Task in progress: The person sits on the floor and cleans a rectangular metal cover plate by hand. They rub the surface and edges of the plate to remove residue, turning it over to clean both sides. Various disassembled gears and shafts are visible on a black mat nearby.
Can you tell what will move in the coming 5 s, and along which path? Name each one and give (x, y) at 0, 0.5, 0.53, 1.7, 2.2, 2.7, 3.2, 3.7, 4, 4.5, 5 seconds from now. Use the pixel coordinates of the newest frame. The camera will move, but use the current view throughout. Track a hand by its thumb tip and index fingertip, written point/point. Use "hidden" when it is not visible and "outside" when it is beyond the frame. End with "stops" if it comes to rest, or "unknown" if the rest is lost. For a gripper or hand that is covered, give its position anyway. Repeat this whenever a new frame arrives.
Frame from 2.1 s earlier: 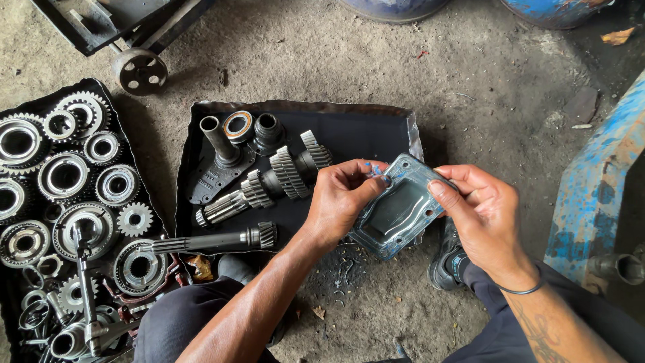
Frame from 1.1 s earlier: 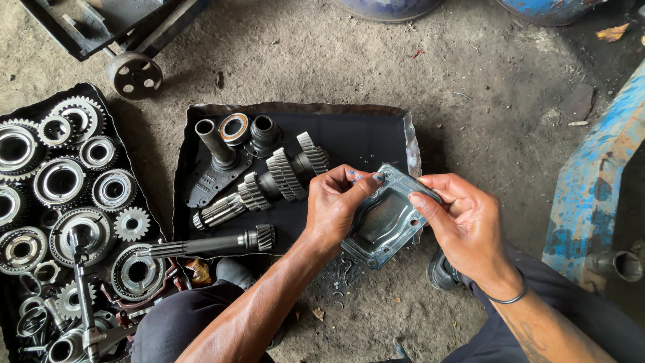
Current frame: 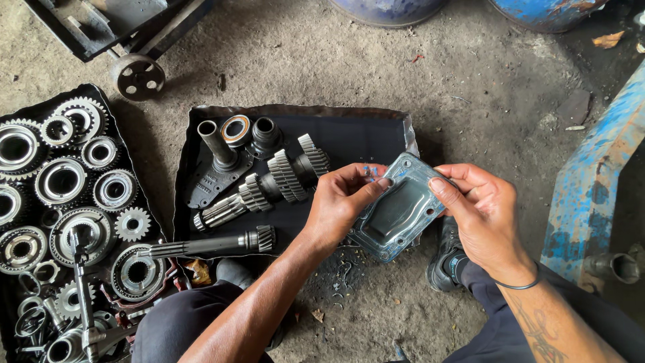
left hand: (384, 182)/(389, 176) (386, 184)/(386, 182) (385, 183)/(386, 182) (378, 176)/(387, 168) (386, 185)/(389, 180) (391, 180)/(387, 186) (388, 187)/(390, 179) (386, 187)/(388, 182) (389, 184)/(386, 188) (334, 167)/(342, 176) (380, 170)/(386, 164)
right hand: (435, 184)/(429, 174) (427, 187)/(424, 176) (427, 188)/(424, 176) (426, 186)/(423, 176) (426, 192)/(424, 176) (419, 196)/(417, 181) (427, 190)/(425, 177) (420, 194)/(419, 180) (417, 196)/(415, 181) (432, 186)/(430, 176) (438, 180)/(430, 171)

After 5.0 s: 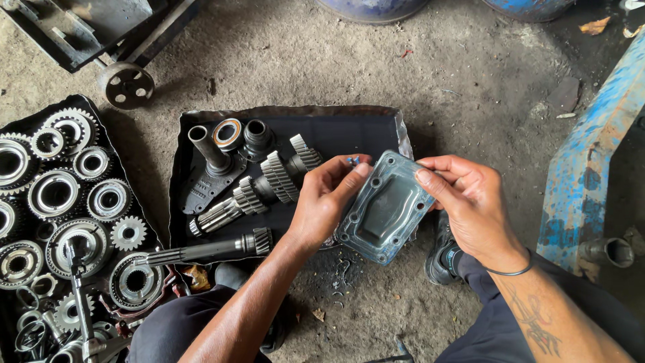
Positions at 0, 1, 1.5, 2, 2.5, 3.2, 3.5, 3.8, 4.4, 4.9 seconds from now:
rectangular metal cover plate: (386, 208) (385, 221) (388, 214) (381, 207) (386, 206) stops
left hand: (366, 170)/(371, 163) (380, 189)/(375, 176) (365, 173)/(371, 181) (355, 170)/(362, 167) (367, 176)/(368, 174) (369, 178)/(369, 180) (369, 177)/(370, 180) (368, 176)/(369, 177) (372, 179)/(371, 180) (368, 175)/(370, 175)
right hand: (423, 176)/(416, 168) (403, 181)/(397, 172) (418, 164)/(403, 159) (420, 182)/(406, 154) (411, 183)/(405, 151) (409, 180)/(407, 154) stops

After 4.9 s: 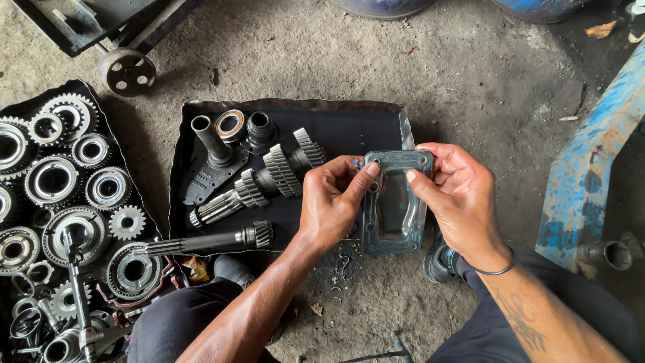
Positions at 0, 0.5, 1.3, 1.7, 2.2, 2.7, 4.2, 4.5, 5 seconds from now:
rectangular metal cover plate: (395, 203) (396, 207) (391, 216) (390, 217) (388, 218) (391, 218) (382, 203) (381, 203) (380, 190)
left hand: (375, 168)/(377, 168) (374, 170)/(377, 172) (379, 177)/(379, 177) (381, 182)/(379, 175) (377, 179)/(381, 177) (379, 178)/(383, 177) (357, 163)/(367, 164) (358, 165)/(366, 166) (351, 159)/(356, 153)
right hand: (412, 176)/(416, 149) (403, 177)/(414, 149) (397, 188)/(405, 170) (397, 189)/(407, 176) (412, 192)/(405, 170) (400, 187)/(407, 169) (437, 162)/(422, 152) (419, 173)/(405, 156) (407, 167)/(399, 146)

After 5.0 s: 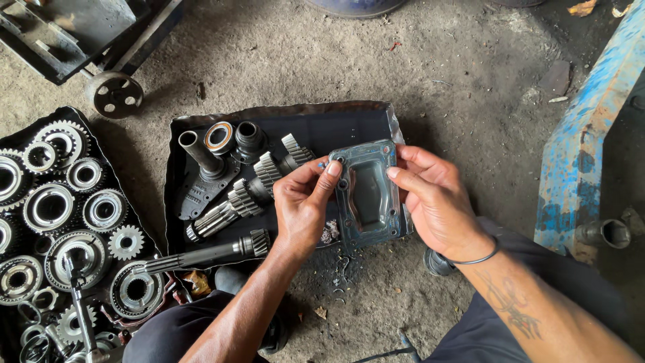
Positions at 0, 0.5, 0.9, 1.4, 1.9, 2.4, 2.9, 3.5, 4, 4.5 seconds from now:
rectangular metal cover plate: (368, 195) (370, 193) (375, 196) (373, 202) (369, 205) (372, 207) (353, 184) (353, 184) (352, 184) (342, 174)
left hand: (336, 167)/(342, 160) (340, 172)/(344, 162) (345, 175)/(350, 165) (345, 176)/(350, 167) (350, 179)/(354, 176) (355, 183)/(358, 175) (311, 157)/(321, 156) (316, 156)/(324, 152) (310, 154)/(321, 153) (300, 148)/(310, 149)
right hand: (392, 170)/(383, 150) (395, 163)/(385, 156) (403, 151)/(396, 157) (393, 167)/(388, 148) (394, 172)/(394, 161) (391, 157)/(391, 156) (408, 160)/(395, 166) (386, 181)/(382, 177) (403, 163)/(384, 168) (380, 199)/(369, 194)

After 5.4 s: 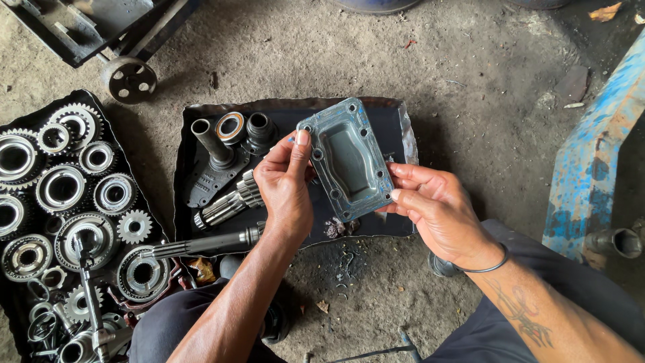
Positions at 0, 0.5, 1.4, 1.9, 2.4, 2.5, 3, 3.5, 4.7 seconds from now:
right hand: (396, 191)/(382, 169) (397, 188)/(382, 173) (425, 172)/(416, 174) (392, 184)/(381, 176) (396, 180)/(383, 174) (396, 180)/(384, 173) (392, 170)/(386, 175) (420, 174)/(415, 177) (392, 177)/(388, 172)

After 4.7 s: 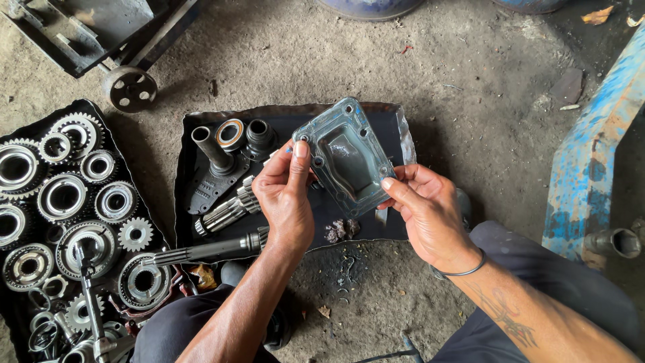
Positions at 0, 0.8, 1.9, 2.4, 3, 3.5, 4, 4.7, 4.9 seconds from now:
rectangular metal cover plate: (346, 159) (335, 158) (348, 166) (341, 165) (369, 189) (362, 184) (347, 169) (317, 188) (307, 186)
steel wool scrubber: (342, 230) (342, 230) (342, 230) (342, 230) (342, 230) (342, 230) (342, 230) (330, 236) (346, 199)
left hand: (301, 147)/(307, 137) (286, 142)/(294, 137) (308, 151)/(312, 139) (296, 146)/(304, 139) (334, 166)/(339, 156) (326, 162)/(329, 151) (311, 150)/(317, 149) (295, 171)/(298, 175) (284, 169)/(287, 172)
right hand: (390, 183)/(387, 178) (411, 173)/(396, 186) (395, 178)/(392, 186) (418, 176)/(414, 181) (400, 163)/(392, 163) (401, 189)/(384, 163) (446, 127)/(458, 124) (334, 231)/(335, 221) (344, 226)/(338, 207)

